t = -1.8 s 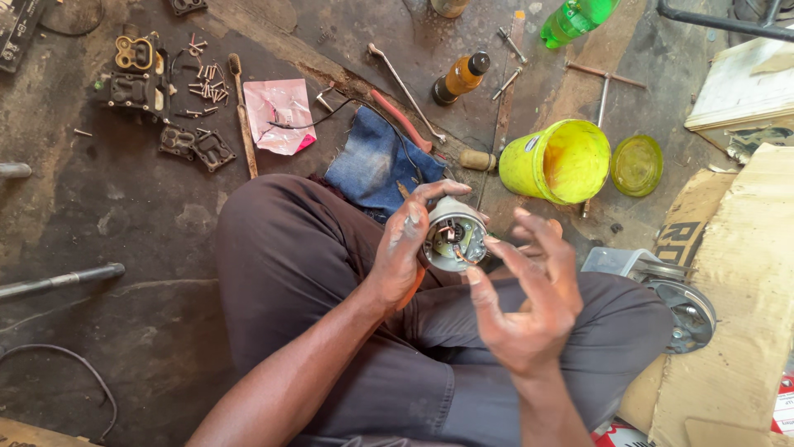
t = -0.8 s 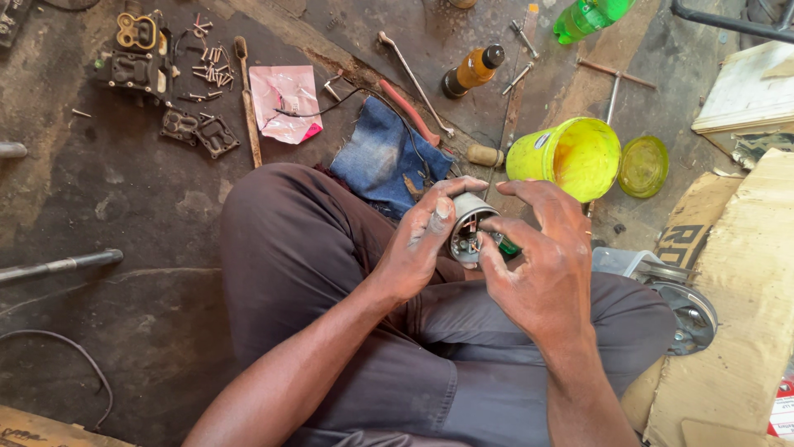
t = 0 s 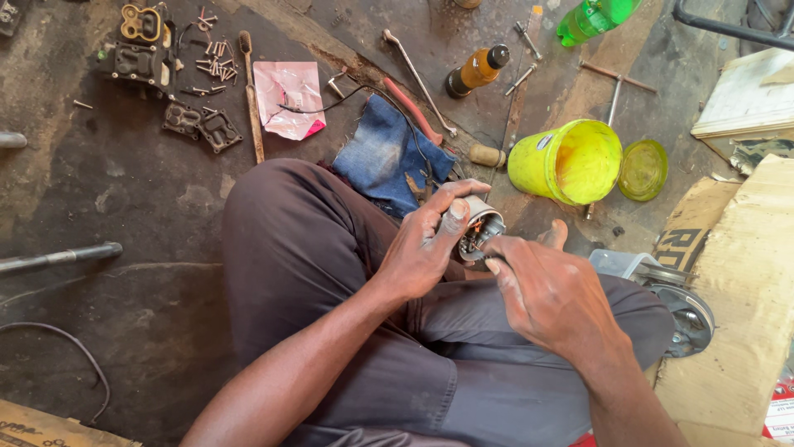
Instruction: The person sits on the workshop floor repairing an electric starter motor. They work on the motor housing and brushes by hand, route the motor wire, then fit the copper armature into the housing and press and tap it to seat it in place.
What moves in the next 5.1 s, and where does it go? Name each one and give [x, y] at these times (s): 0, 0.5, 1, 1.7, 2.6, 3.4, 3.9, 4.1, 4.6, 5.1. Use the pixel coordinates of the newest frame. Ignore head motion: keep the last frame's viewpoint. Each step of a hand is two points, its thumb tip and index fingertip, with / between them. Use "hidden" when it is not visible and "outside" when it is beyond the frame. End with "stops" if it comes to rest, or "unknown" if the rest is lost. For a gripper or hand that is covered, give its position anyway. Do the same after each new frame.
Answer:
silver starter motor housing: [479, 228] [485, 233] [484, 234] [490, 234] [485, 247] [336, 140] [378, 125] [378, 117] [389, 122] [396, 130]
blue denim rag: [388, 155] [388, 155] [388, 155] [388, 155] [388, 155] [399, 156] [414, 142] [420, 140] [423, 133] [430, 131]
left hand: [467, 206]/[483, 188] [476, 218]/[492, 195] [473, 214]/[489, 192] [481, 222]/[494, 196] [460, 210]/[496, 205] [260, 131]/[313, 94] [372, 106]/[374, 90] [377, 92]/[370, 82] [385, 74]/[385, 85] [386, 77]/[394, 92]
right hand: [495, 266]/[494, 247] [497, 265]/[500, 249] [509, 272]/[509, 257] [493, 266]/[501, 251] [501, 274]/[495, 283] [411, 187]/[401, 167] [427, 148]/[431, 138] [435, 144]/[438, 136] [411, 164]/[400, 139] [417, 165]/[415, 154]

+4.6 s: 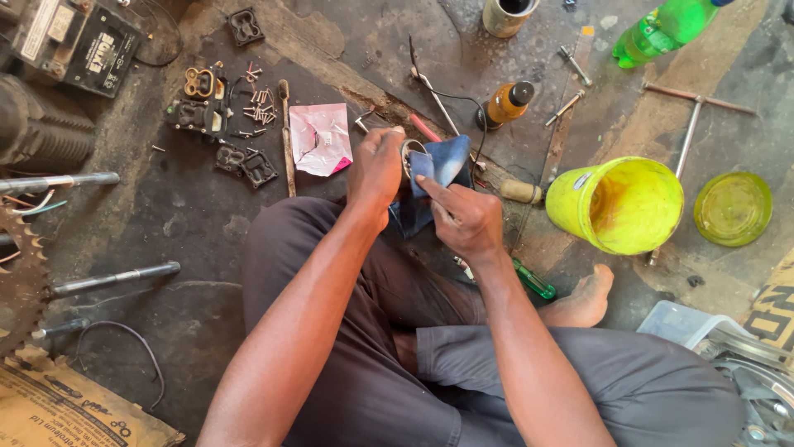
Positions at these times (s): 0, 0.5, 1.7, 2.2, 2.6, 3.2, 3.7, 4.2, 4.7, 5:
silver starter motor housing: [412, 159] [419, 167] [413, 162] [412, 160] [410, 157] [430, 156] [462, 192] [472, 195] [472, 189] [473, 186]
blue denim rag: [437, 174] [440, 173] [437, 176] [437, 174] [435, 175] [438, 187] [345, 186] stops
left hand: [405, 114]/[410, 122] [407, 116]/[419, 129] [397, 118]/[414, 129] [393, 114]/[411, 122] [392, 110]/[409, 114] [408, 124]/[426, 110] [443, 166]/[469, 145] [460, 171]/[484, 154] [457, 168]/[479, 149] [456, 169]/[477, 147]
right hand: [435, 199]/[420, 176] [442, 201]/[438, 191] [457, 200]/[439, 191] [459, 197]/[448, 182] [451, 204]/[439, 191] [469, 207]/[477, 187] [536, 244]/[538, 225] [493, 216]/[494, 200] [482, 212]/[479, 196] [482, 209]/[483, 192]

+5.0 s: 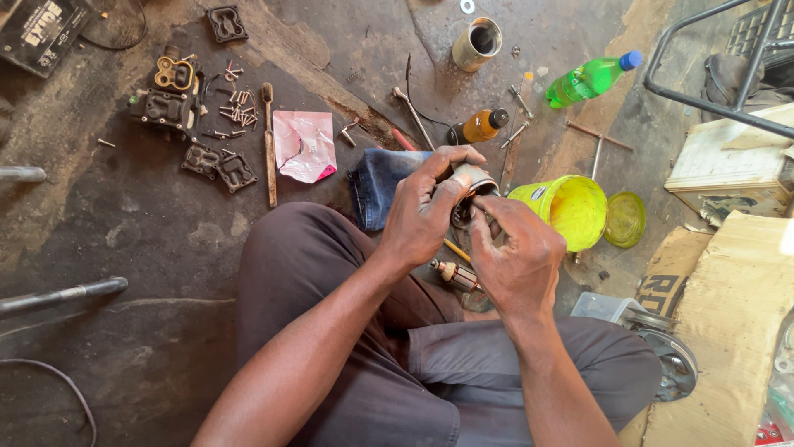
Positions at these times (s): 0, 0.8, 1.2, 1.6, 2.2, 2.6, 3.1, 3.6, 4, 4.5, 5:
silver starter motor housing: [473, 192] [468, 195] [474, 203] [482, 204] [485, 201] [483, 199] [485, 199] stops
left hand: [461, 177]/[476, 159] [455, 166]/[473, 158] [457, 174]/[479, 170] [468, 180]/[484, 171] [476, 185]/[488, 169] [473, 187]/[487, 168] [479, 189]/[491, 168] [479, 190]/[491, 169] [480, 191]/[491, 170] stops
right hand: [479, 212]/[482, 198] [510, 229]/[499, 209] [491, 245]/[481, 228] [493, 227]/[499, 212] [489, 223]/[494, 211] [487, 233]/[486, 213] [490, 221]/[497, 210] [495, 228]/[499, 215] [495, 223]/[500, 215] [489, 228]/[494, 217] [491, 231]/[494, 216]

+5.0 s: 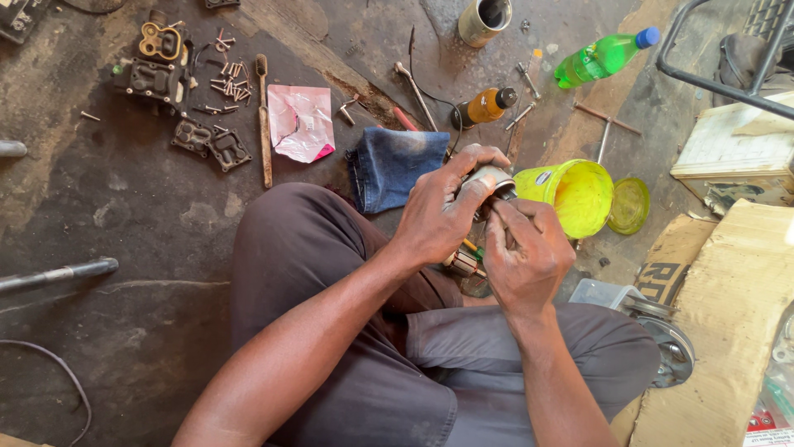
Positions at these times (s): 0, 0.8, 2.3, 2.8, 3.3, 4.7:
silver starter motor housing: [491, 189] [494, 191] [489, 210] [504, 212] [507, 239] [381, 81]
left hand: [487, 178]/[499, 159] [492, 182]/[503, 164] [478, 177]/[496, 175] [511, 232]/[500, 165] [481, 263]/[502, 241] [395, 119]/[375, 97]
right hand: [494, 216]/[498, 201] [497, 217]/[505, 200] [486, 252]/[489, 215] [506, 250]/[505, 226] [509, 265]/[510, 245] [400, 170]/[398, 128]

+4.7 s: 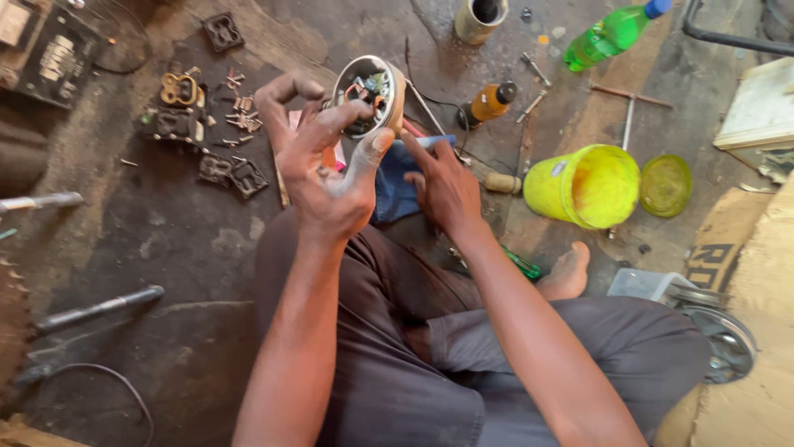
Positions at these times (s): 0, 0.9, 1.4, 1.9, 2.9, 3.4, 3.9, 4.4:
silver starter motor housing: [368, 98] [497, 182] [472, 156] [465, 150] [474, 158] stops
dark wire with metal clamp: [455, 106] [455, 106] [520, 186] [547, 105] [557, 105] [581, 105] [582, 100] [579, 99]
left hand: [387, 132]/[365, 114] [479, 223]/[494, 190] [466, 191]/[469, 165] [454, 182]/[455, 160] [456, 188]/[468, 165] [458, 187]/[467, 169] stops
right hand: [412, 177]/[405, 136] [465, 214]/[439, 198] [554, 195]/[540, 155] [528, 177]/[508, 146] [541, 178]/[514, 152] [530, 195]/[517, 166] [536, 195]/[506, 159] [535, 202]/[508, 169]

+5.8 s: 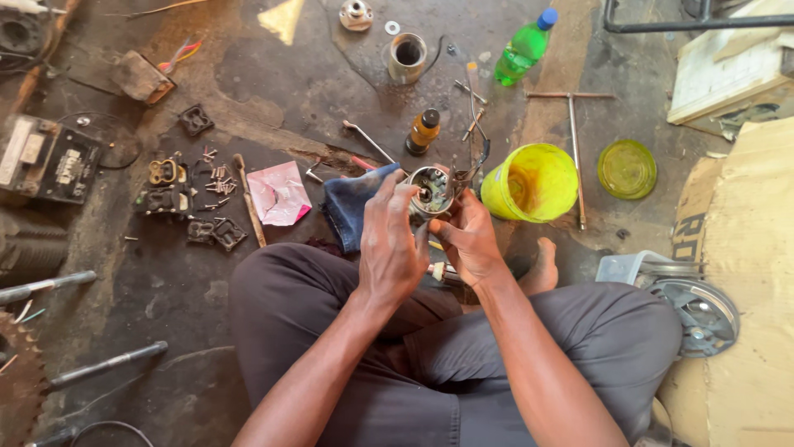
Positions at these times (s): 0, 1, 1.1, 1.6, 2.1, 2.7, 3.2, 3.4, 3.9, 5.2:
silver starter motor housing: [431, 191] [436, 266] [435, 262] [440, 263] [438, 265] [434, 264] [437, 267] [431, 264] [377, 245] [370, 218]
blue denim rag: [354, 205] [354, 205] [354, 205] [354, 205] [354, 205] [354, 205] [354, 205] [354, 205] [354, 205] [386, 200]
dark wire with metal clamp: [483, 151] [355, 265] [352, 304] [401, 350] [397, 358] [387, 355] [373, 354] [362, 348] [311, 349] [399, 310]
left hand: [423, 223]/[411, 182] [403, 233]/[448, 234] [395, 231]/[447, 234] [404, 239]/[451, 236] [400, 237]/[448, 233] [394, 237]/[445, 231] [388, 235]/[446, 233] [385, 232]/[442, 231] [315, 223]/[382, 218] [328, 199]/[367, 188]
right hand: [428, 224]/[437, 173] [479, 263]/[492, 232] [471, 288]/[475, 267] [445, 289]/[464, 294] [444, 289]/[453, 281] [445, 290]/[448, 283] [457, 304]/[444, 290] [452, 300]/[442, 291] [465, 220]/[466, 205] [393, 250]/[376, 230]

